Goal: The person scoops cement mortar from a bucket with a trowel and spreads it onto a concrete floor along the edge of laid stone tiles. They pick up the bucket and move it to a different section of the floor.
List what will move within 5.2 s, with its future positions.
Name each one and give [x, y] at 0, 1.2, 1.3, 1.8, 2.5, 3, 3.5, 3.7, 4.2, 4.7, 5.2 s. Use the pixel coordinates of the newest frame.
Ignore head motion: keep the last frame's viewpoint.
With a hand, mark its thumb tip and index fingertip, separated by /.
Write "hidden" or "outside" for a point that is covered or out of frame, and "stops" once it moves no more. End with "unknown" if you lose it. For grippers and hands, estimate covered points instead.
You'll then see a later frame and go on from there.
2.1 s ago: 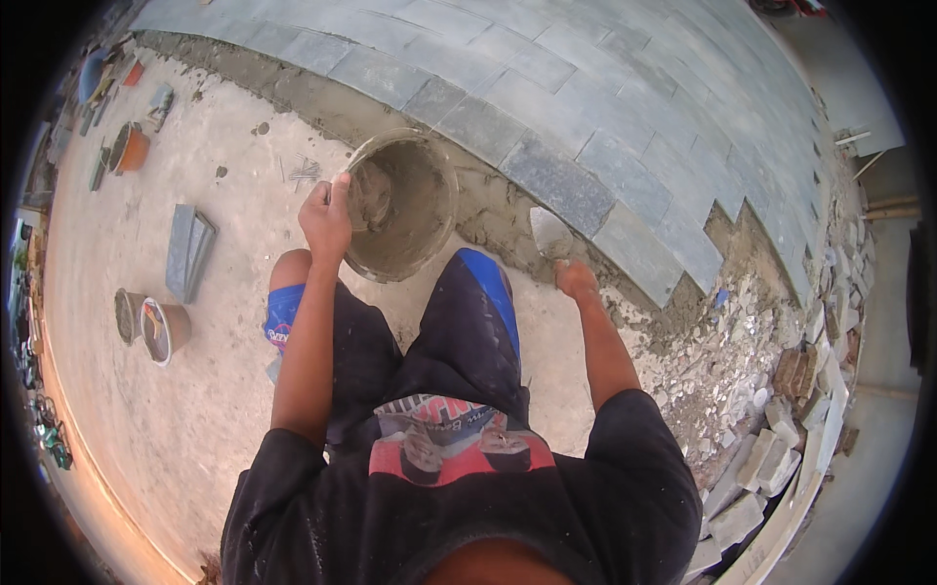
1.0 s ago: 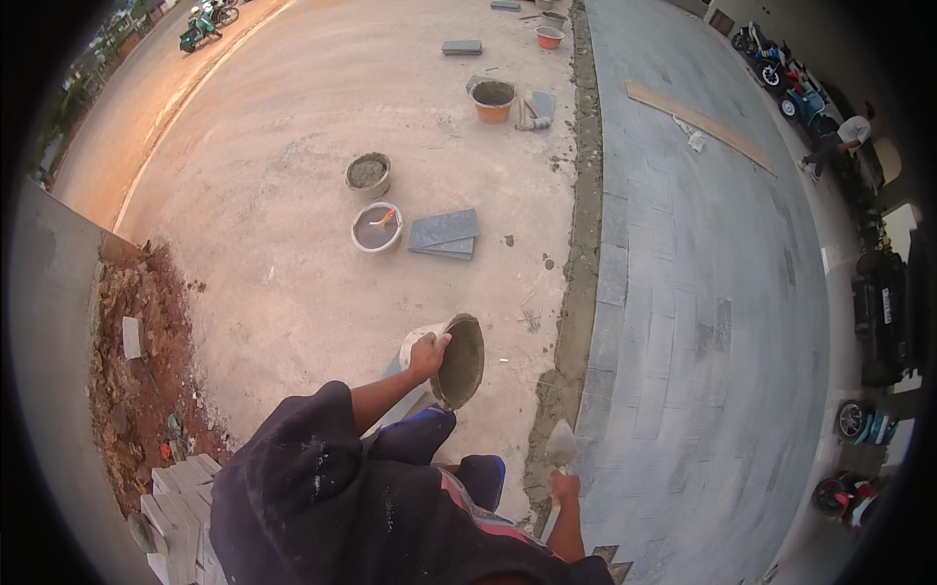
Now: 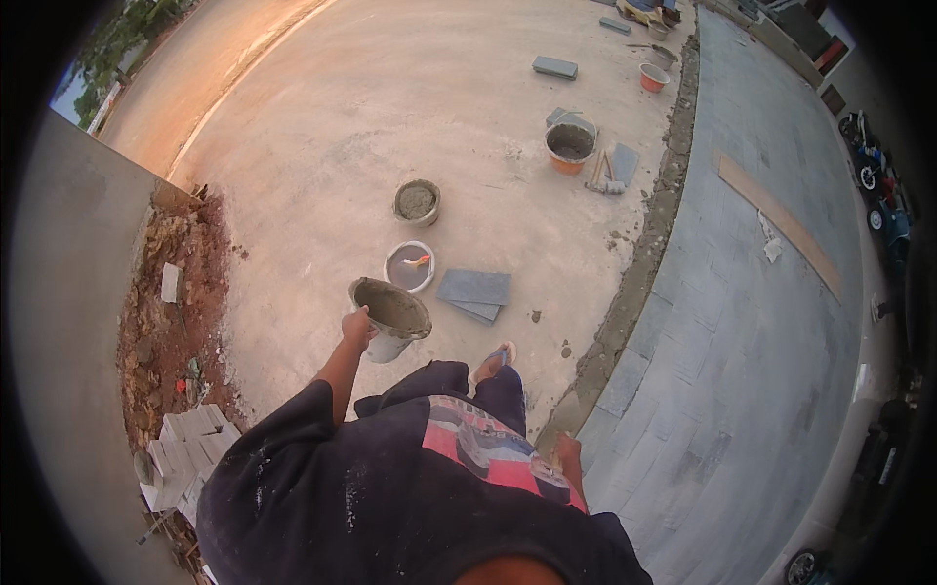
nearly empty mortar bucket: [389, 316] [475, 145] stops
bucket filled with mortar: [417, 203] [417, 203] [417, 203] [416, 206] [446, 167] [493, 186] [547, 327] [546, 374] [546, 439] [490, 500] [444, 536]
wooden-handled steel trowel: [553, 434] [541, 304] [538, 296] [530, 314] [510, 369] [422, 422] [397, 475] [355, 471] [333, 444] [307, 551] [317, 578]
left hand: [364, 307]/[365, 313] [464, 152]/[466, 157] [466, 151]/[467, 158] [405, 196]/[397, 195] [429, 166]/[426, 172] [498, 156]/[496, 159] [567, 299]/[564, 295] [572, 350]/[570, 347] [573, 433]/[571, 431] [517, 498]/[515, 496] [458, 535]/[455, 533]
right hand: [556, 433]/[555, 440] [539, 313]/[539, 320] [537, 303]/[536, 310] [528, 317]/[526, 323] [480, 370]/[474, 378] [401, 414]/[388, 416] [381, 460]/[370, 456] [349, 450]/[341, 443] [329, 430]/[324, 419] [300, 538]/[295, 530] [300, 569]/[295, 566]

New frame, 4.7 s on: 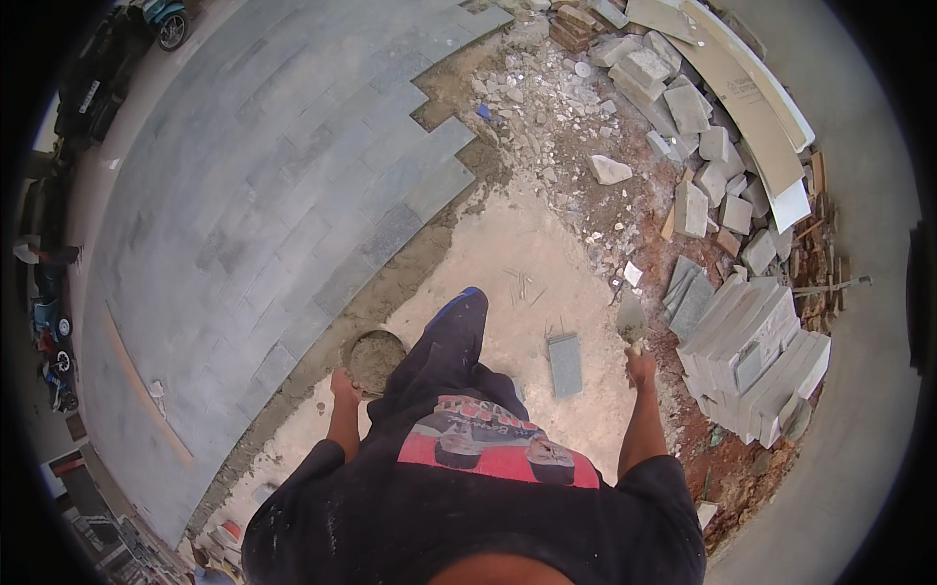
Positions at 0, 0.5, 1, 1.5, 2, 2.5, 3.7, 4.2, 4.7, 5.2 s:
bucket filled with mortar: [375, 361] [446, 304] [476, 275] stops
wooden-handled steel trowel: [631, 320] [646, 260] [582, 198] [490, 250] [495, 273] [494, 259] [502, 264] [495, 281] [492, 258] [480, 198]
left hand: [343, 367]/[344, 371] [425, 313]/[427, 317] [465, 281]/[469, 283] [456, 302]/[460, 306] [456, 299]/[464, 294] [454, 294]/[461, 289] [456, 293]/[470, 297] [458, 298]/[470, 298] [455, 302]/[463, 297] [453, 301]/[461, 297]
right hand: [626, 350]/[630, 357] [658, 292]/[666, 290] [610, 217]/[612, 210] [520, 244]/[511, 235] [506, 276]/[497, 266] [513, 255]/[507, 251] [517, 261]/[509, 256] [510, 280]/[503, 278] [513, 255]/[505, 252] [499, 197]/[489, 188]

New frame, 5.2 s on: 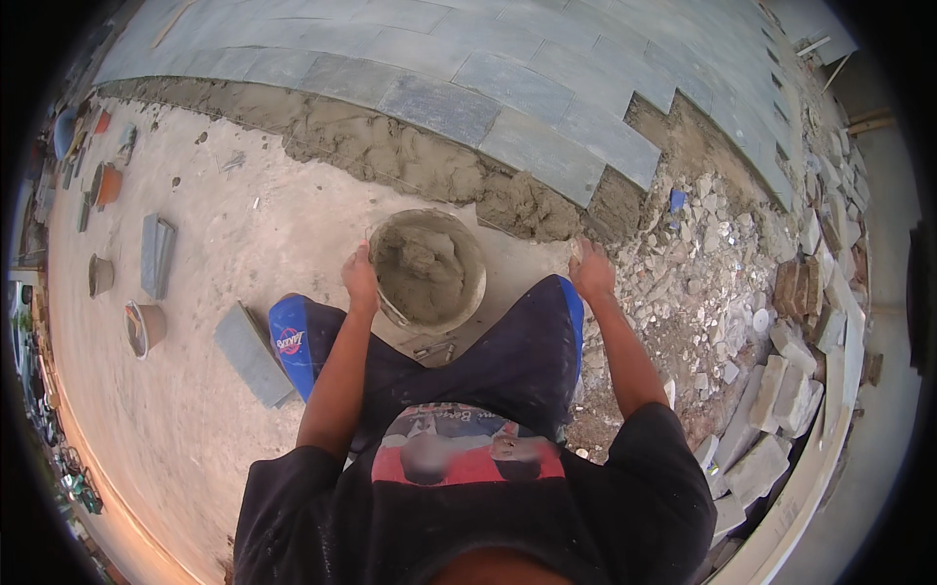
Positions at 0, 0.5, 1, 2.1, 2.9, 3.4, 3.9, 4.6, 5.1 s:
wooden-handled steel trowel: [559, 230] [557, 227] [574, 237] [444, 251] [442, 278] [448, 290] [437, 299] [521, 207] [518, 203]
right hand: [574, 260]/[581, 240] [570, 263]/[582, 250] [587, 265]/[599, 255] [486, 283]/[481, 269] [473, 309]/[471, 288] [466, 316]/[470, 296] [462, 327]/[464, 324] [533, 235]/[540, 217] [532, 228]/[534, 211]

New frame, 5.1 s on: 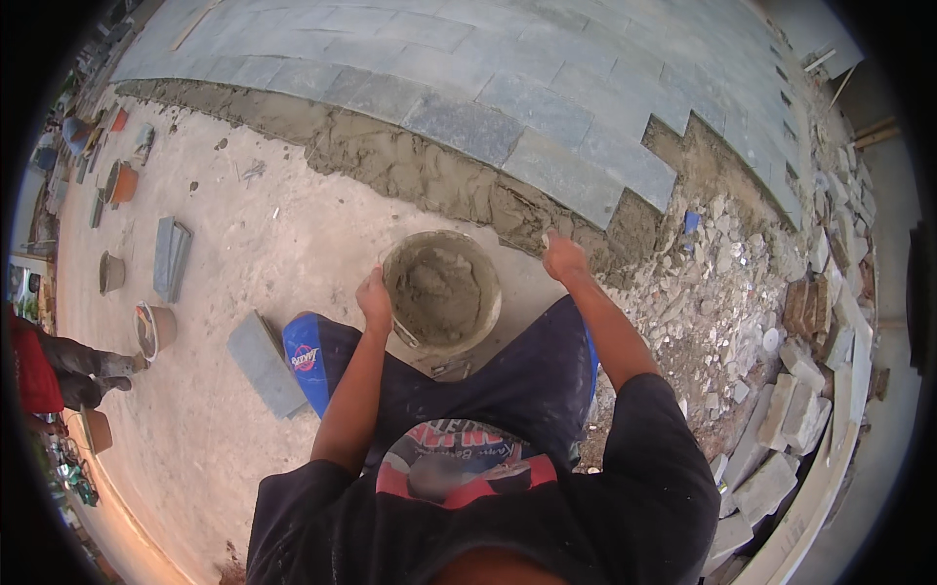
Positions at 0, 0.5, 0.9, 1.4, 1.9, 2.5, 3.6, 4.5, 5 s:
wooden-handled steel trowel: [533, 224] [531, 219] [543, 210] [552, 241] [566, 241] [593, 257] [504, 221] [513, 214] [479, 205]
right hand: [547, 248]/[548, 231] [553, 248]/[558, 233] [553, 254]/[561, 242] [553, 268]/[567, 268] [573, 266]/[578, 283] [592, 280]/[594, 292] [518, 242]/[526, 252] [520, 232]/[521, 250] [484, 224]/[488, 241]

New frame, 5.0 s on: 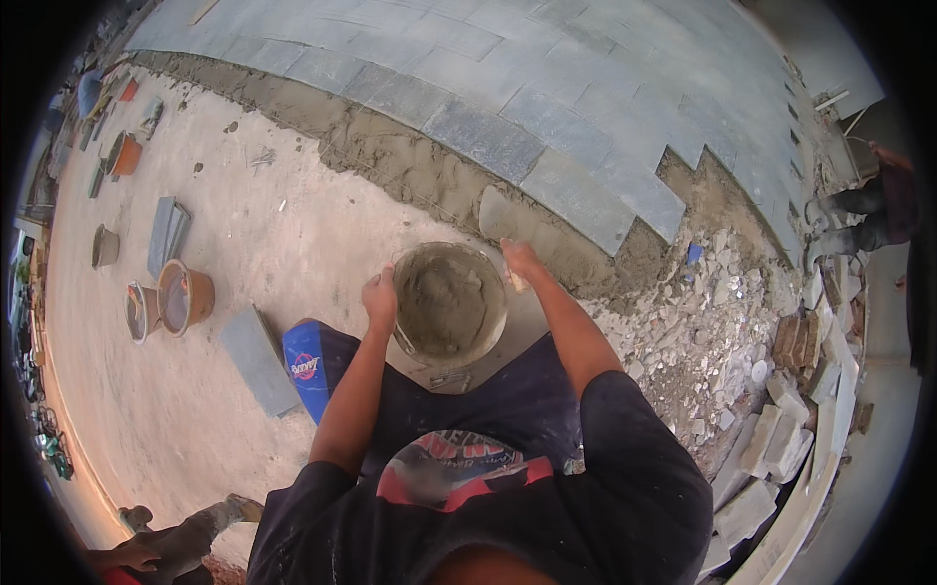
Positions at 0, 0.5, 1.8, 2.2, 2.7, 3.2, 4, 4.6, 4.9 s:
wooden-handled steel trowel: [496, 218] [534, 234] [552, 231] [600, 275] [604, 289] [493, 281] [466, 314] [449, 308] [474, 296]
left hand: [386, 264]/[393, 287] [388, 262]/[397, 281] [387, 262]/[396, 278] [384, 263]/[397, 271] [385, 262]/[393, 279] [424, 261]/[416, 286] [413, 267]/[406, 286] [421, 278]/[413, 277] [425, 269]/[415, 277]
right hand: [500, 237]/[502, 255] [536, 262]/[548, 266] [555, 252]/[567, 270] [604, 294]/[612, 303] [607, 309]/[603, 321] [519, 319]/[524, 305] [504, 339]/[504, 319] [478, 321]/[478, 310] [492, 326]/[494, 312]

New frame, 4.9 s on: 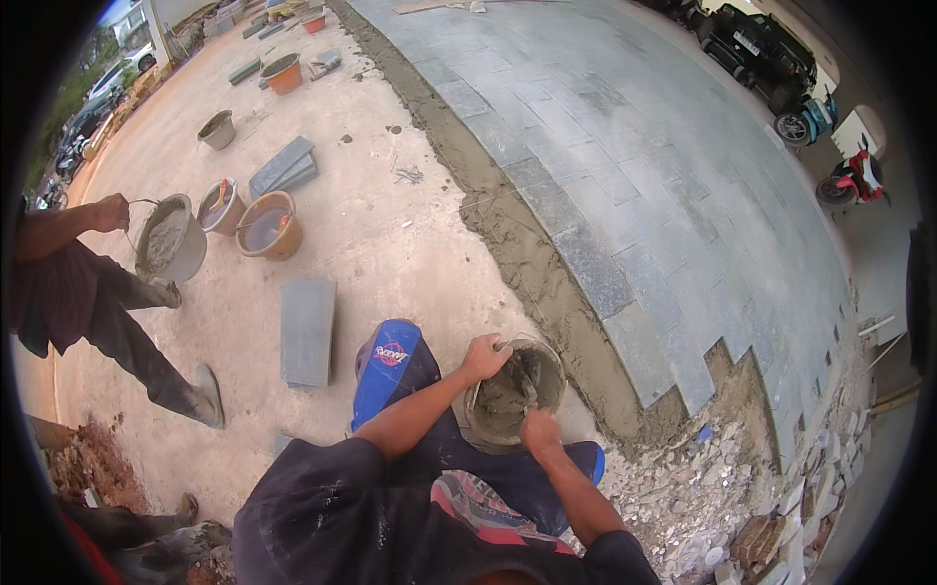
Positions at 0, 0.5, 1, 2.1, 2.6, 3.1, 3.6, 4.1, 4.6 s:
bucket filled with mortar: [512, 390] [502, 377] [496, 366] [501, 372] [486, 341] [440, 314] stops
wooden-handled steel trowel: [527, 389] [516, 396] [497, 380] [486, 395] [507, 362] [561, 286] [550, 291] [561, 295] [580, 325]
left hand: [507, 347]/[493, 349] [501, 338]/[490, 340] [481, 332]/[469, 337] [484, 331]/[471, 338] [461, 302]/[450, 313] [377, 283]/[367, 277] [341, 328]/[306, 306] [335, 334]/[306, 304] [333, 336]/[308, 305]
right hand: [529, 418]/[534, 409] [524, 416]/[529, 408] [508, 414]/[513, 403] [486, 418]/[484, 415] [517, 402]/[516, 402] [555, 329]/[561, 324] [552, 317]/[565, 318] [562, 317]/[574, 322] [579, 342]/[585, 352]

